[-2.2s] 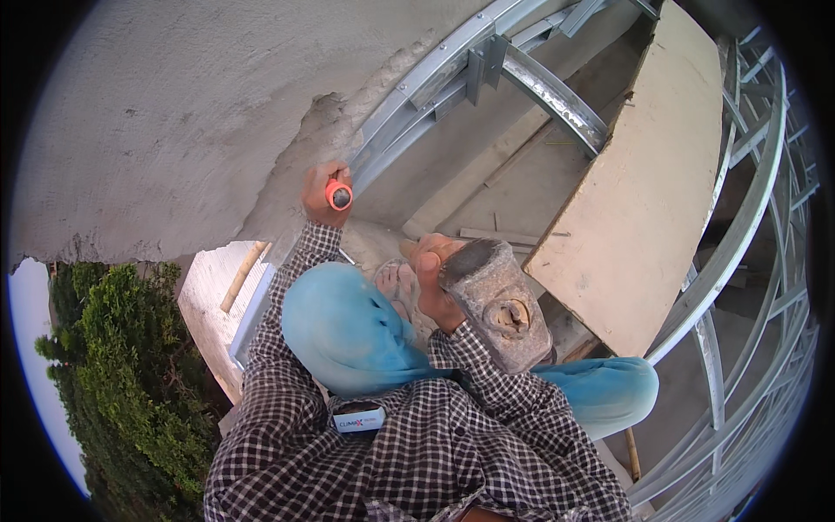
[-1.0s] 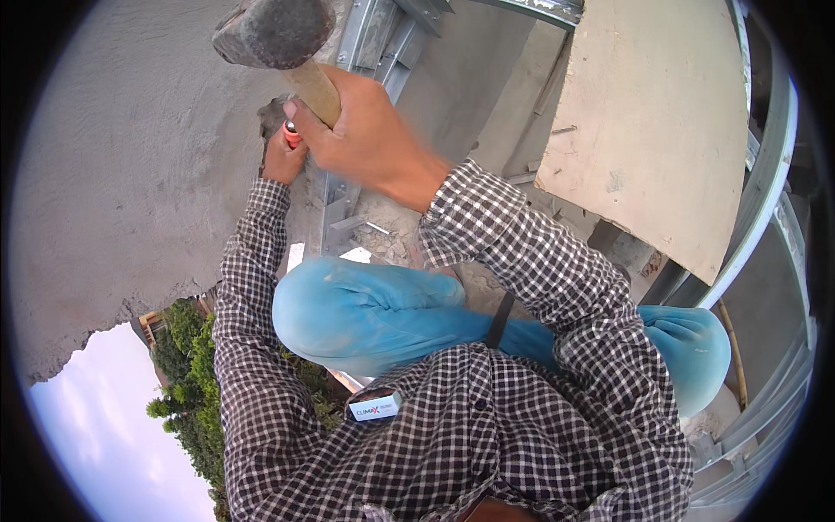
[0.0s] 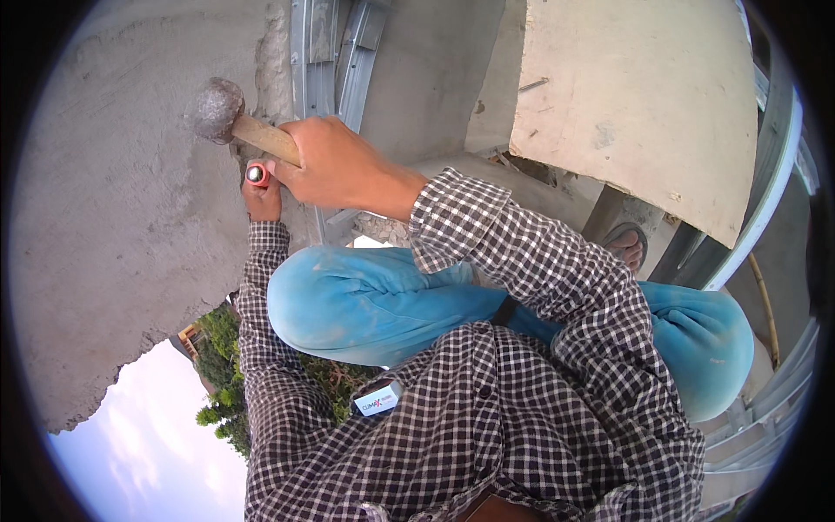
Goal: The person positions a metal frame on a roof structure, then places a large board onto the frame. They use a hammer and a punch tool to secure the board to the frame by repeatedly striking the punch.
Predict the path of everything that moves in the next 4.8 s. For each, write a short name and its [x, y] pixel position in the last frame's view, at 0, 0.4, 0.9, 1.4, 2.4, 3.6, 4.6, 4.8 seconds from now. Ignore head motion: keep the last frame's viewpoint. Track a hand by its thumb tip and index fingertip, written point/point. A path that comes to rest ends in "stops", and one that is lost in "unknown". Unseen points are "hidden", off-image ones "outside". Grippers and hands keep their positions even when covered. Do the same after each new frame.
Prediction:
sledgehammer with wooden handle: [240, 125] [257, 97] [308, 79] [336, 111] [378, 98] [342, 172] [371, 45] outside
steel punch with orange grip: [257, 175] [343, 219] [354, 222] [357, 213] [316, 172] [328, 197] [347, 110] [345, 98]
left hand: [276, 166]/[274, 164] [346, 207]/[340, 207] [362, 206]/[352, 207] [358, 207]/[351, 205] [322, 165]/[307, 164] [335, 191]/[319, 188] [345, 103]/[332, 98] [347, 91]/[333, 85]
right hand: [276, 168]/[291, 166] [279, 148]/[303, 148] [310, 132]/[338, 135] [316, 155]/[345, 153] [334, 150]/[355, 153] [351, 204]/[366, 201] [335, 96]/[352, 106] [341, 46]/[368, 65]

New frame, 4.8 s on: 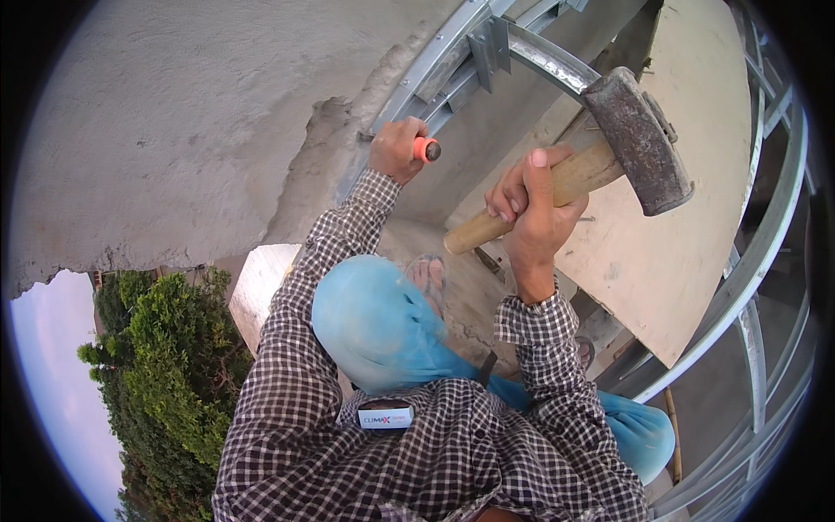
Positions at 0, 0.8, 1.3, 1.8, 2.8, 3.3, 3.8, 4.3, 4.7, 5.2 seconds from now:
sledgehammer with wooden handle: [605, 159] [550, 204] [558, 166] [454, 99] [441, 126] [402, 120] [418, 98] [549, 80] [538, 86] [466, 75]
steel punch with orange grip: [423, 149] [394, 133] [376, 125] [327, 114] [342, 114] [342, 114] [355, 108] [354, 110] [349, 111] [334, 113]
left hand: [426, 144]/[421, 133] [405, 126]/[391, 118] [396, 121]/[389, 113] [353, 120]/[349, 116] [371, 119]/[357, 130] [372, 113]/[362, 118] [378, 116]/[365, 120] [372, 119]/[358, 123] [372, 119]/[358, 121] [359, 120]/[347, 121]
right hand: [533, 149]/[530, 168] [478, 177]/[475, 189] [465, 154]/[463, 164] [432, 141]/[434, 145] [422, 155]/[427, 160] [395, 153]/[403, 159] [412, 140]/[416, 143] [491, 61]/[489, 73] [495, 75]/[492, 81] [438, 111]/[438, 112]

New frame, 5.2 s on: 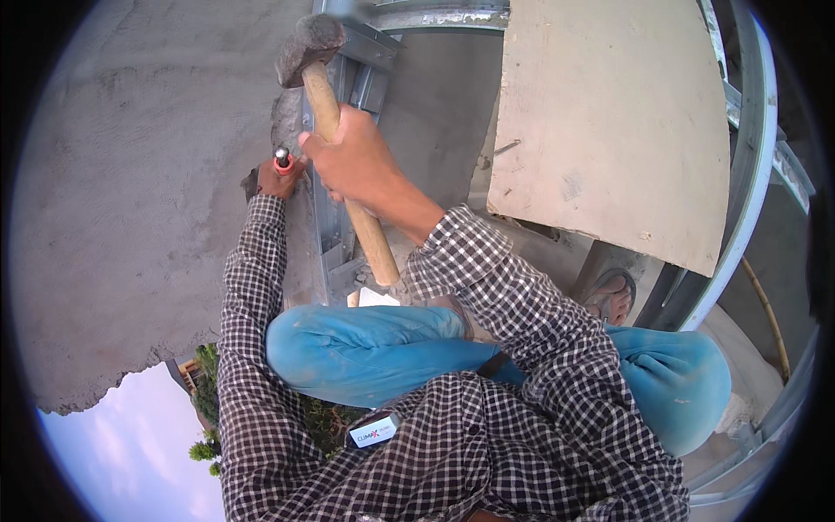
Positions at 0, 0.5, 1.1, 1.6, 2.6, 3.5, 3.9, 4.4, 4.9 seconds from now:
sledgehammer with wooden handle: [316, 81] [308, 143] [298, 152] [303, 150] [371, 89] [352, 165] [385, 87] [430, 146] [381, 167]
steel punch with orange grip: [283, 163] [279, 163] [278, 168] [283, 166] [266, 156] [324, 148] [365, 182] [337, 162] [330, 175]
left hand: [306, 157]/[299, 162] [301, 159]/[294, 157] [300, 159]/[293, 153] [304, 158]/[297, 155] [293, 140]/[284, 158] [338, 151]/[323, 155] [369, 164]/[354, 172] [340, 149]/[328, 161] [336, 157]/[325, 170]
right hand: [306, 130]/[318, 126] [312, 188]/[323, 177] [307, 192]/[315, 176] [312, 183]/[323, 170] [365, 139]/[378, 129] [349, 200]/[367, 209] [343, 133]/[355, 150] [356, 167]/[379, 176] [346, 195]/[369, 206]

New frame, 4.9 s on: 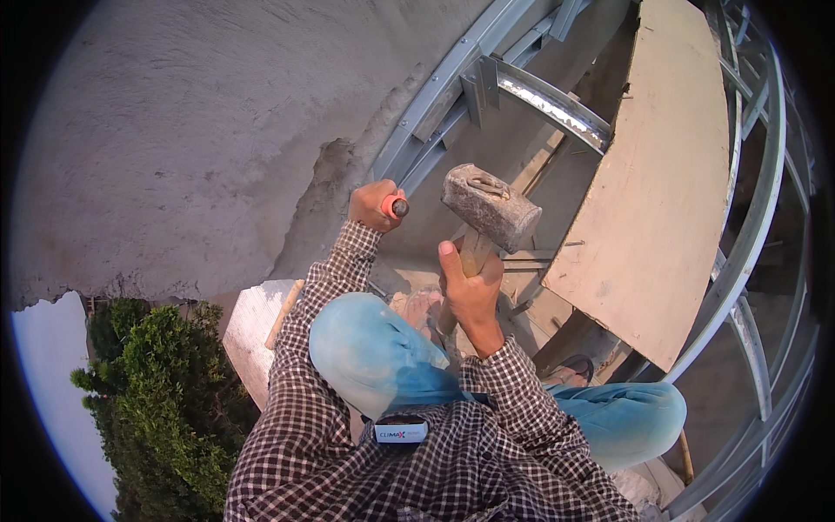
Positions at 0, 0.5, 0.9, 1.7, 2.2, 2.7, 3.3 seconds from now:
sledgehammer with wooden handle: [481, 235] [458, 230] [430, 227] [478, 216] [452, 214] [556, 247] [524, 248]
right hand: [445, 243]/[451, 259] [430, 250]/[436, 267] [421, 254]/[428, 261] [447, 238]/[453, 256] [437, 235]/[445, 248] [472, 223]/[463, 235] [466, 229]/[460, 241]

